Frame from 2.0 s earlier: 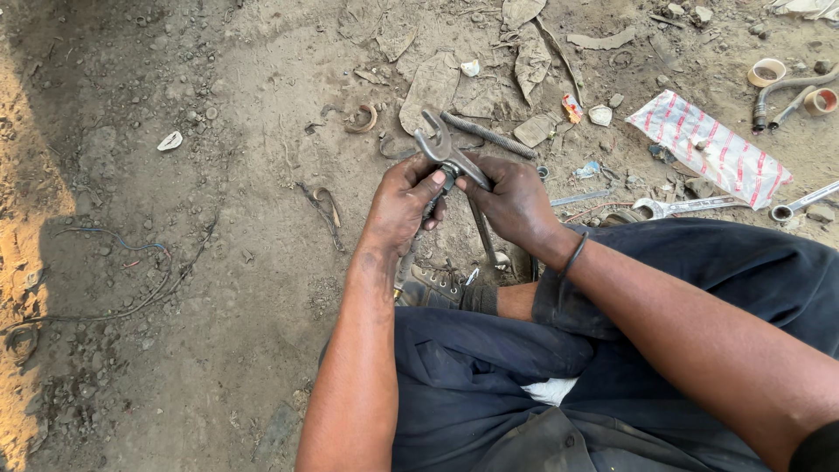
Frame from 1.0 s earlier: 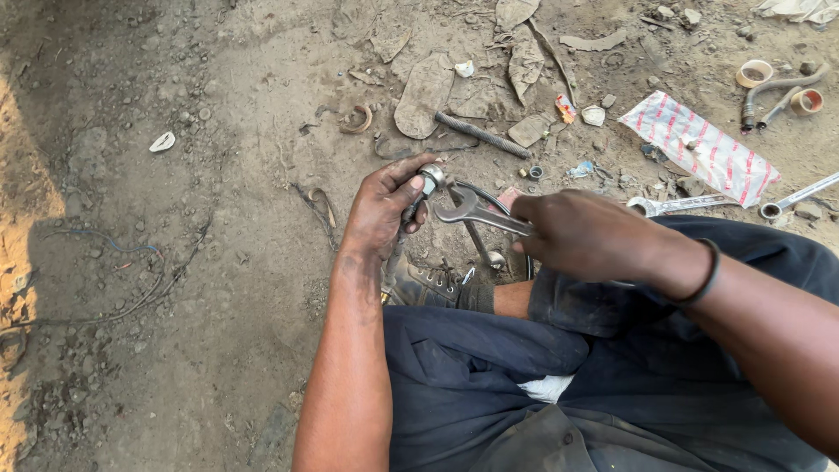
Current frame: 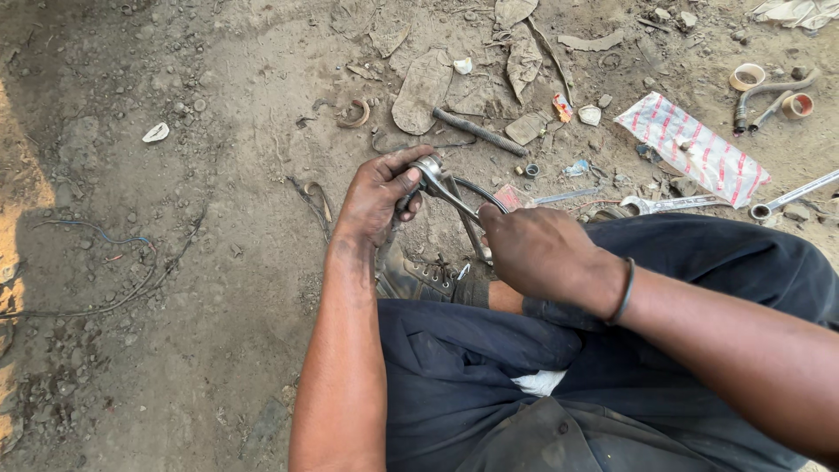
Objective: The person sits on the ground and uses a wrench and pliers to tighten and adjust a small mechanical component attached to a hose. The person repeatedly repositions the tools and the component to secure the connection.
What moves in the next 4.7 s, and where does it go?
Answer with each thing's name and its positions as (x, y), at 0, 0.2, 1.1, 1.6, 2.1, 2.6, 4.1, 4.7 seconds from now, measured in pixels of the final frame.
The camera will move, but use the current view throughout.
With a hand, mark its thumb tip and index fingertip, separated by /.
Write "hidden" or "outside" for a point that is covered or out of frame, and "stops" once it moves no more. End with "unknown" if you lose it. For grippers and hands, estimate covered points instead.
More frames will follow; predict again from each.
grey hose with metal and brass fittings: (391, 233) (384, 273) (414, 197) (399, 203) (398, 208) (383, 271) (398, 215) (386, 274)
silver open-end wrench: (480, 219) (475, 222) (467, 217) (484, 230) (473, 217) (460, 224) (475, 221) (453, 221)
darker steel open-end wrench: (468, 226) (465, 222) (458, 198) (464, 228) (464, 222) (450, 201) (466, 227) (441, 202)
left hand: (421, 171)/(430, 151) (422, 169)/(428, 156) (421, 161)/(432, 146) (408, 165)/(419, 156) (412, 165)/(424, 158) (417, 165)/(419, 150) (400, 168)/(418, 162) (428, 168)/(409, 162)
right hand: (496, 236)/(498, 228) (482, 239)/(492, 232) (459, 227)/(471, 221) (499, 255)/(501, 240) (494, 234)/(497, 227) (471, 244)/(484, 239) (509, 239)/(502, 230) (467, 240)/(476, 237)

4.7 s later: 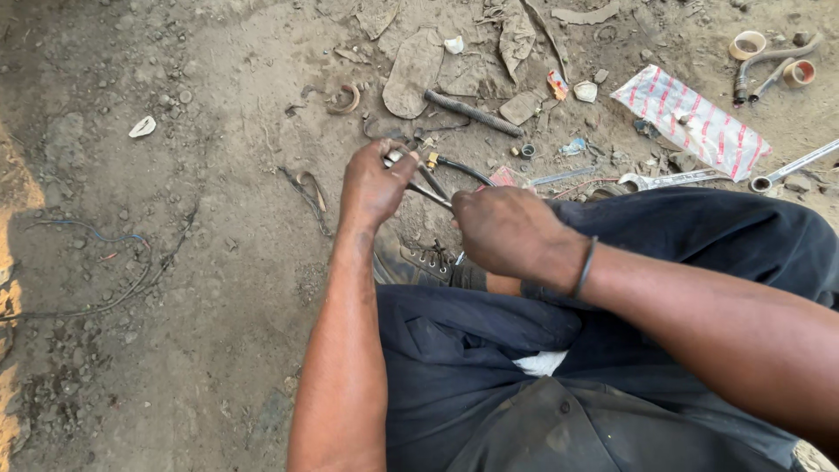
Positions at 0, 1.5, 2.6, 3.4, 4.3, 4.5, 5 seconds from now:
grey hose with metal and brass fittings: (381, 262) (382, 203) (322, 246) (378, 201) (317, 261) (377, 170) (326, 242)
silver open-end wrench: (447, 205) (473, 225) (441, 216) (455, 239) (440, 211) (430, 221) (438, 213)
darker steel open-end wrench: (435, 186) (442, 198) (434, 190) (444, 207) (435, 191) stops
left hand: (420, 152)/(400, 147) (389, 161)/(404, 157) (406, 161)/(402, 158) (391, 159)/(402, 166) (405, 162)/(403, 167) (399, 167)/(396, 167) (405, 161)/(395, 154)
right hand: (462, 224)/(471, 221) (485, 244)/(497, 233) (459, 238)/(464, 232) (463, 256)/(475, 247) (467, 238)/(466, 227) (456, 245)/(457, 236) (449, 225)/(456, 221)

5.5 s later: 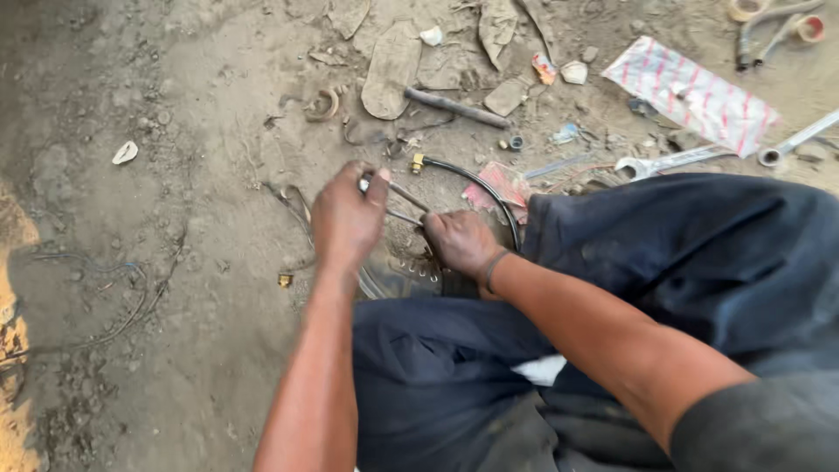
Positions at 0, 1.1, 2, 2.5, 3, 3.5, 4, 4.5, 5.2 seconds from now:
grey hose with metal and brass fittings: (300, 266) (375, 226) (359, 223) (285, 251) (286, 244) (301, 236) (320, 213) (314, 209) (275, 204)
silver open-end wrench: (414, 222) (453, 229) (442, 230) (441, 235) (442, 230) (449, 225) (447, 219) (435, 229) (456, 220)
darker steel open-end wrench: (412, 199) (440, 210) (430, 209) (437, 206) (433, 206) (441, 199) (440, 194) (435, 202) (450, 201)
left hand: (387, 165)/(376, 163) (394, 172)/(406, 181) (395, 177)/(405, 179) (409, 170)/(408, 185) (401, 164)/(406, 168) (419, 159)/(418, 169) (409, 157)/(405, 161) (400, 162)/(391, 166) (427, 160)/(403, 187)
right hand: (435, 231)/(439, 225) (490, 255)/(490, 240) (456, 250)/(469, 242) (467, 259)/(470, 249) (459, 252)/(471, 243) (467, 253)/(479, 239) (463, 236)/(476, 234) (452, 247)/(459, 240) (469, 237)/(482, 233)

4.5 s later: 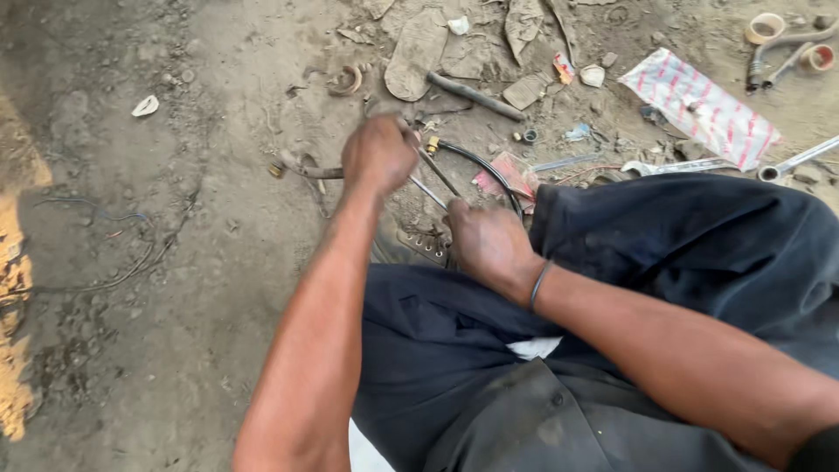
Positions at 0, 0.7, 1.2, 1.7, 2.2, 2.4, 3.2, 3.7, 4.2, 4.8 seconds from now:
grey hose with metal and brass fittings: (328, 173) (293, 162) (305, 179) (318, 182) (305, 200) (302, 198) (304, 204) (284, 209) (285, 204) (286, 194)
silver open-end wrench: (442, 205) (463, 200) (457, 202) (465, 188) (448, 195) (444, 195) (440, 197) (448, 202) (479, 208) (493, 228)
darker steel open-end wrench: (444, 180) (459, 179) (459, 178) (458, 169) (446, 173) (446, 173) (445, 174) (450, 178) (459, 185) (458, 197)
left hand: (415, 137)/(406, 141) (442, 136)/(415, 161) (435, 138)/(422, 159) (436, 126)/(416, 149) (418, 138)/(404, 149) (416, 136)/(391, 150) (419, 142)/(391, 161) (415, 137)/(412, 166) (416, 145)/(416, 168) (420, 140)/(417, 161)
right hand: (456, 223)/(464, 218) (473, 216)/(486, 214) (460, 218)/(474, 217) (471, 203)/(486, 204) (455, 209)/(470, 207) (450, 207)/(463, 205) (443, 204)/(456, 203) (456, 219)/(462, 207) (494, 228)/(503, 225) (496, 254)/(497, 239)

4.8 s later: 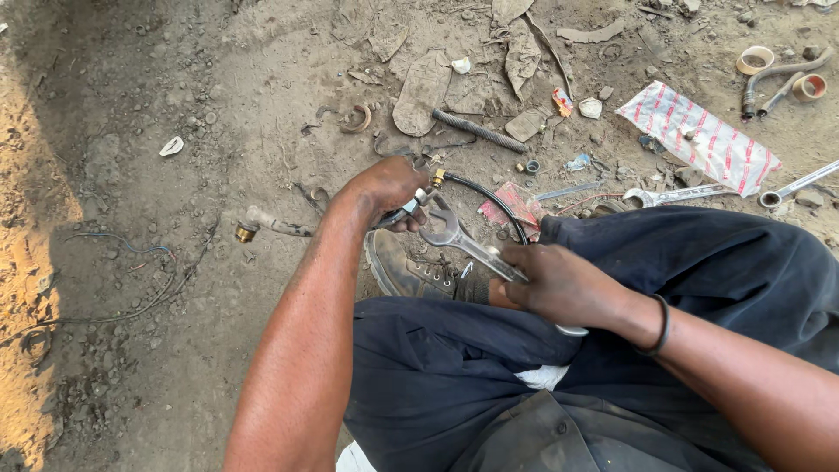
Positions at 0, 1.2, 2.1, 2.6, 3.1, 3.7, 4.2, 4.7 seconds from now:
grey hose with metal and brass fittings: (299, 231) (300, 229) (316, 217) (322, 196) (317, 205) (314, 206) (306, 217) (291, 200)
silver open-end wrench: (496, 262) (462, 248) (449, 230) (449, 228) (450, 227) stops
darker steel open-end wrench: (463, 231) (452, 221) (446, 206) stops
left hand: (426, 178)/(423, 197) (420, 180)/(421, 200) (426, 163)/(412, 182) (414, 171)/(407, 171) (408, 170)/(402, 172) (409, 168)/(407, 179) (412, 171)/(405, 183) (414, 169)/(402, 186)
right hand: (500, 288)/(501, 273) (463, 263)/(469, 261) (457, 248)/(458, 230) (448, 237)/(468, 240) (448, 240)/(468, 239) (449, 236)/(464, 236) (444, 234)/(456, 224) (447, 236)/(463, 233)

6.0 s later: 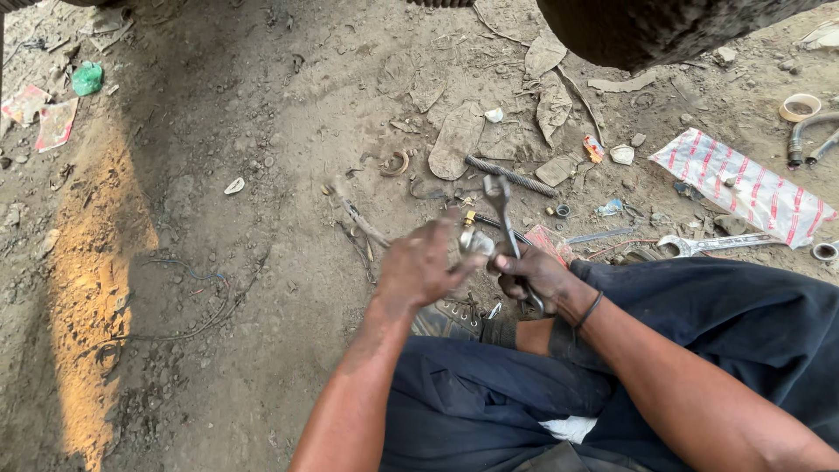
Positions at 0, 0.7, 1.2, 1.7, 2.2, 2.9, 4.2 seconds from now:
grey hose with metal and brass fittings: (372, 232) (402, 256) (468, 245) (551, 192) (581, 182) (500, 192) (503, 213)
silver open-end wrench: (496, 257) (464, 265) (523, 279) stops
darker steel open-end wrench: (513, 243) (467, 248) (483, 250) (498, 252) stops
left hand: (476, 254)/(447, 210) (305, 264)/(311, 258) (372, 246)/(378, 235) (506, 259)/(508, 249) (496, 258)/(490, 249) (484, 239)/(484, 249) (489, 253)/(476, 247)
right hand: (498, 257)/(494, 263) (456, 267)/(465, 271) (469, 278)/(467, 262) (536, 200)/(529, 200) (562, 189)/(559, 190) (502, 243)/(489, 199) (581, 191)/(591, 177)

